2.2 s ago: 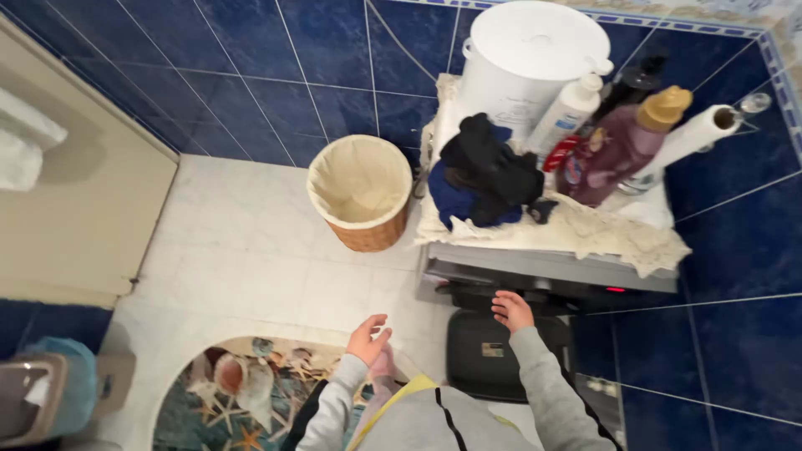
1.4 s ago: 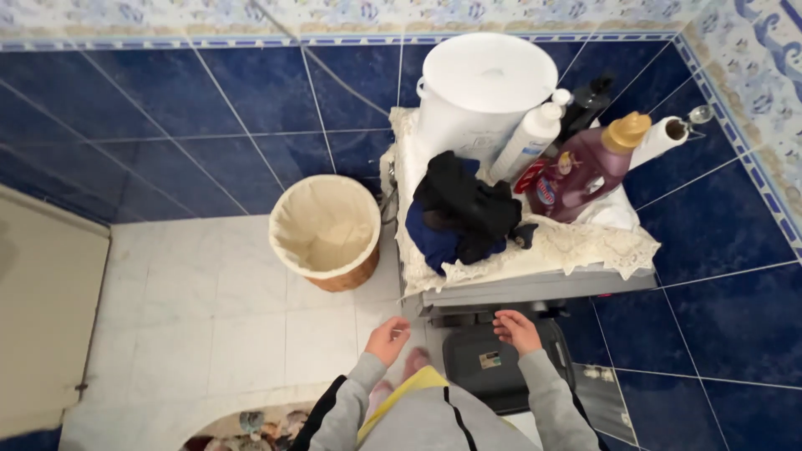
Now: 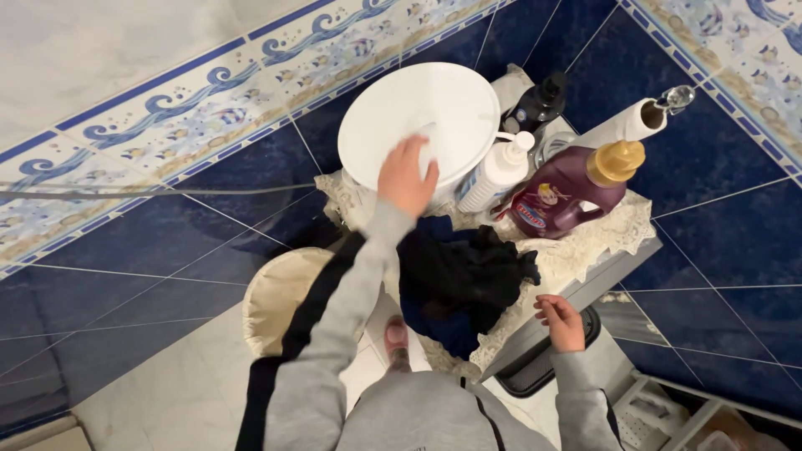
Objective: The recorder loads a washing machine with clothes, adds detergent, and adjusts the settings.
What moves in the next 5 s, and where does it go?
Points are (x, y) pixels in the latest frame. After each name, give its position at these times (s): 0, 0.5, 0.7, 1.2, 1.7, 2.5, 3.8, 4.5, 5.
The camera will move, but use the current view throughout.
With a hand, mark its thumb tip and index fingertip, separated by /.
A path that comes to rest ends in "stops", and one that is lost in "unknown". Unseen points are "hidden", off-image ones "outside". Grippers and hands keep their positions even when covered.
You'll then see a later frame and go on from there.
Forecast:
white oval container lid: (417, 127) (422, 123) (404, 89) (239, 209) (247, 286) (258, 309) (265, 305) (300, 196) (387, 117)
white measuring scoop: hidden hidden (429, 166) (429, 166) (364, 176) (360, 154) (366, 156) (408, 150) (505, 250)
left hand: (434, 164)/(426, 140) (431, 123)/(411, 100) (384, 99)/(375, 96) (251, 226)/(262, 201) (253, 302)/(265, 279) (243, 320)/(259, 295) (257, 313)/(266, 290) (285, 201)/(282, 197) (399, 122)/(379, 110)
right hand: (545, 302)/(538, 298) (563, 290)/(559, 282) (556, 264)/(551, 254) (381, 143)/(359, 134) (373, 157)/(375, 153) (383, 150)/(386, 147) (390, 150)/(394, 165) (436, 153)/(435, 169) (546, 263)/(540, 292)

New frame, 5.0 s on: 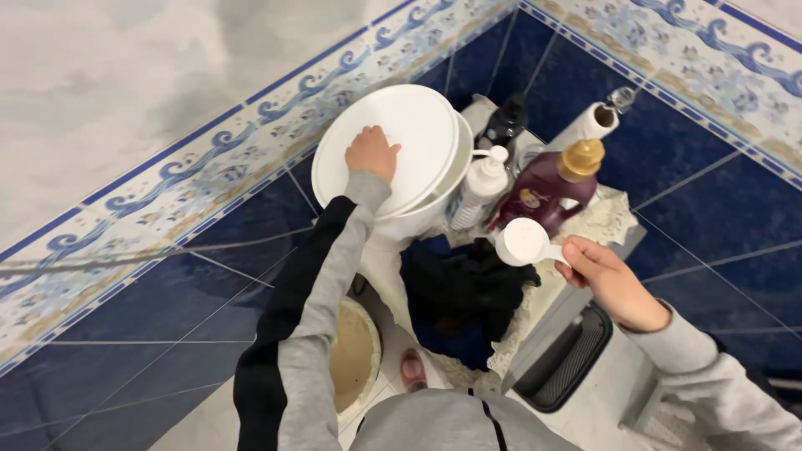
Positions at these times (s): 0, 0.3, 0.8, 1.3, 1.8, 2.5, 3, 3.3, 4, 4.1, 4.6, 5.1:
white measuring scoop: (525, 243) (542, 273) (546, 286) (556, 277) (573, 308) (628, 331) (569, 347) (515, 357) (478, 362) (476, 365) (471, 365) (470, 368)
washing machine detergent drawer: hidden hidden hidden hidden (460, 340) (455, 339) (474, 347) (477, 348) (485, 351) stops
left hand: (399, 150)/(379, 143) (409, 150)/(391, 140) (408, 148)/(390, 139) (417, 280)/(411, 281) (448, 363)/(425, 361) (439, 355)/(422, 364) (475, 390)/(449, 400) (480, 390)/(449, 403) (490, 392)/(464, 392) stops
right hand: (567, 245)/(567, 273) (587, 278)/(589, 308) (593, 294)/(590, 321) (596, 278)/(600, 299) (614, 305)/(619, 323) (671, 332)/(672, 352) (601, 341)/(608, 355) (532, 348)/(540, 355) (474, 356)/(477, 351) (471, 357)/(472, 351) stops

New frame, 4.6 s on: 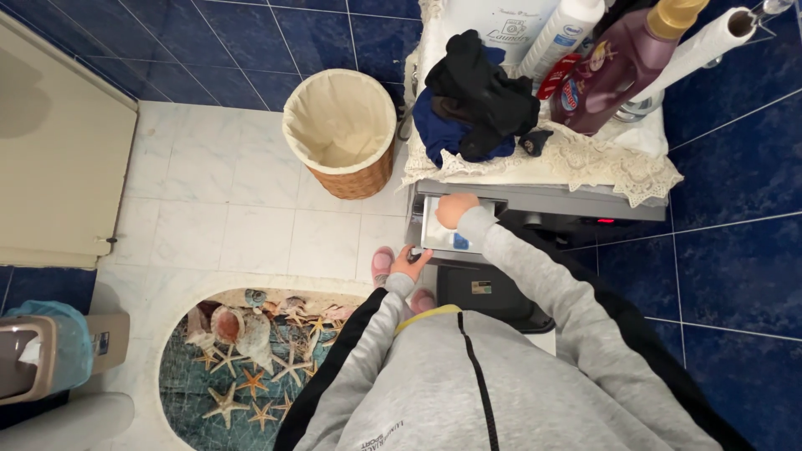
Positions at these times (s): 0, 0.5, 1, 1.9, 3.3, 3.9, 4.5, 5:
white measuring scoop: (436, 223) (433, 223) (431, 222) (461, 204) (576, 246) (596, 217) (541, 139) (542, 82)
washing machine detergent drawer: (455, 229) (455, 229) (454, 229) (457, 229) (443, 211) (456, 208) hidden hidden
left hand: (432, 253)/(414, 245) (432, 253)/(414, 245) (431, 252)/(413, 244) (430, 253)/(414, 244) (424, 198)/(419, 207) (438, 203)/(433, 200) outside outside
right hand: (439, 211)/(447, 214) (442, 212)/(443, 215) (434, 212)/(435, 213) (485, 209)/(485, 214) (600, 268)/(585, 278) (621, 241)/(601, 252) (560, 165)/(541, 176) (556, 109)/(543, 121)

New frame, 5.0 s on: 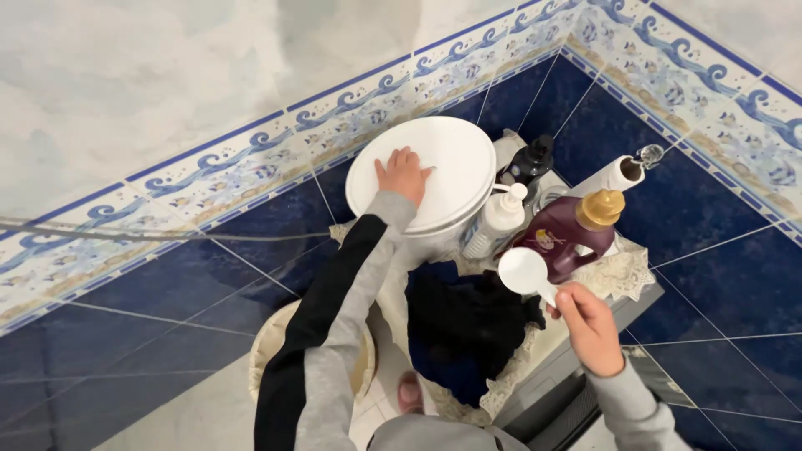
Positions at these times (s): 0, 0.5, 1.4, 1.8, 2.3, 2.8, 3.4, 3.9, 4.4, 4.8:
white oval container lid: (421, 173) (307, 241) (333, 340) (330, 339) (335, 325) (388, 218) (434, 156) stops
white measuring scoop: (525, 273) (413, 168) (394, 203) (394, 193) (398, 189) hidden hidden hidden hidden hidden
left hand: (428, 173)/(415, 156) (296, 251)/(298, 229) (323, 343)/(334, 337) (321, 344)/(332, 339) (325, 332)/(336, 328) (377, 220)/(366, 206) (442, 156)/(427, 143) stops
right hand: (560, 296)/(553, 306) (435, 205)/(426, 198) (409, 213)/(408, 211) (397, 182)/(399, 184) (414, 190)/(412, 198) (485, 233)/(483, 216) (558, 348)/(548, 341) (550, 339)/(536, 335) stops

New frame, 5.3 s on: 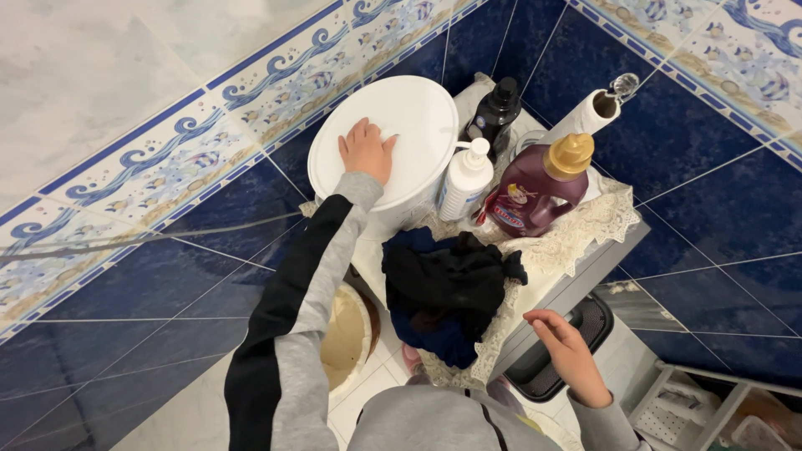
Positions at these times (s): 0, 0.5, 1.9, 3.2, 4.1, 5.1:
white oval container lid: (383, 140) (383, 141) (384, 145) (400, 160) stops
dark grey sock with star motif: (514, 267) (514, 267) (514, 267) (538, 256) (583, 353) (514, 390)
left hand: (393, 141)/(377, 133) (392, 141)/(377, 131) (393, 145)/(379, 138) (469, 340)/(466, 330) (574, 372)/(565, 356) (529, 438)/(487, 411)
right hand: (536, 324)/(526, 319) (539, 328)/(528, 323) (530, 318)/(522, 311) (538, 267)/(540, 251) (593, 359)/(576, 339) (539, 392)/(519, 386)

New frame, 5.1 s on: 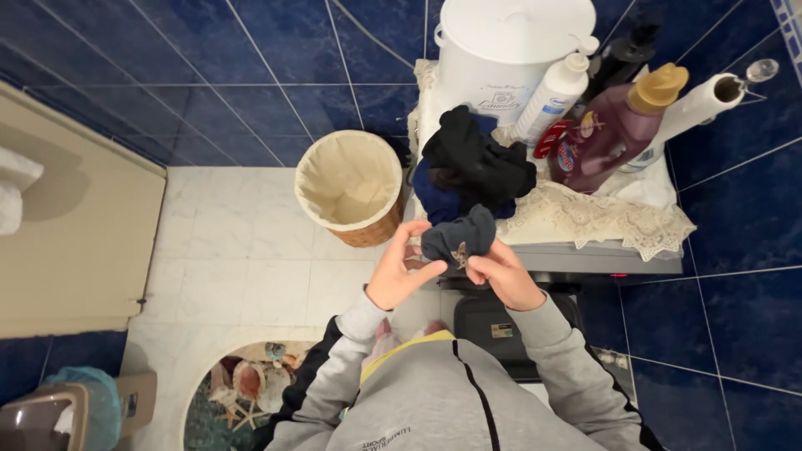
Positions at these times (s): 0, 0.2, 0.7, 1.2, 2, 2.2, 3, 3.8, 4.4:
dark grey sock with star motif: (459, 238) (461, 241) (463, 241) (448, 254) (201, 209) (337, 255) (335, 160) stops
black sock: (469, 140) (469, 140) (469, 140) (469, 140) (469, 140) (469, 140) (469, 140) (488, 93) (375, 157)
left hand: (441, 265)/(428, 226) (427, 254)/(423, 231) (414, 240)/(411, 233) (400, 235)/(402, 229) (295, 220)/(291, 209) (374, 267)/(368, 266) (398, 162)/(389, 145) (471, 80)/(470, 75) (370, 124)/(357, 125)
right hand: (475, 259)/(464, 247) (494, 242)/(486, 237) (510, 242)/(512, 236) (485, 273)/(486, 245) (500, 275)/(500, 265) (497, 275)/(492, 271) (501, 269)/(495, 268) (512, 268)/(507, 266) (493, 265)/(487, 264)

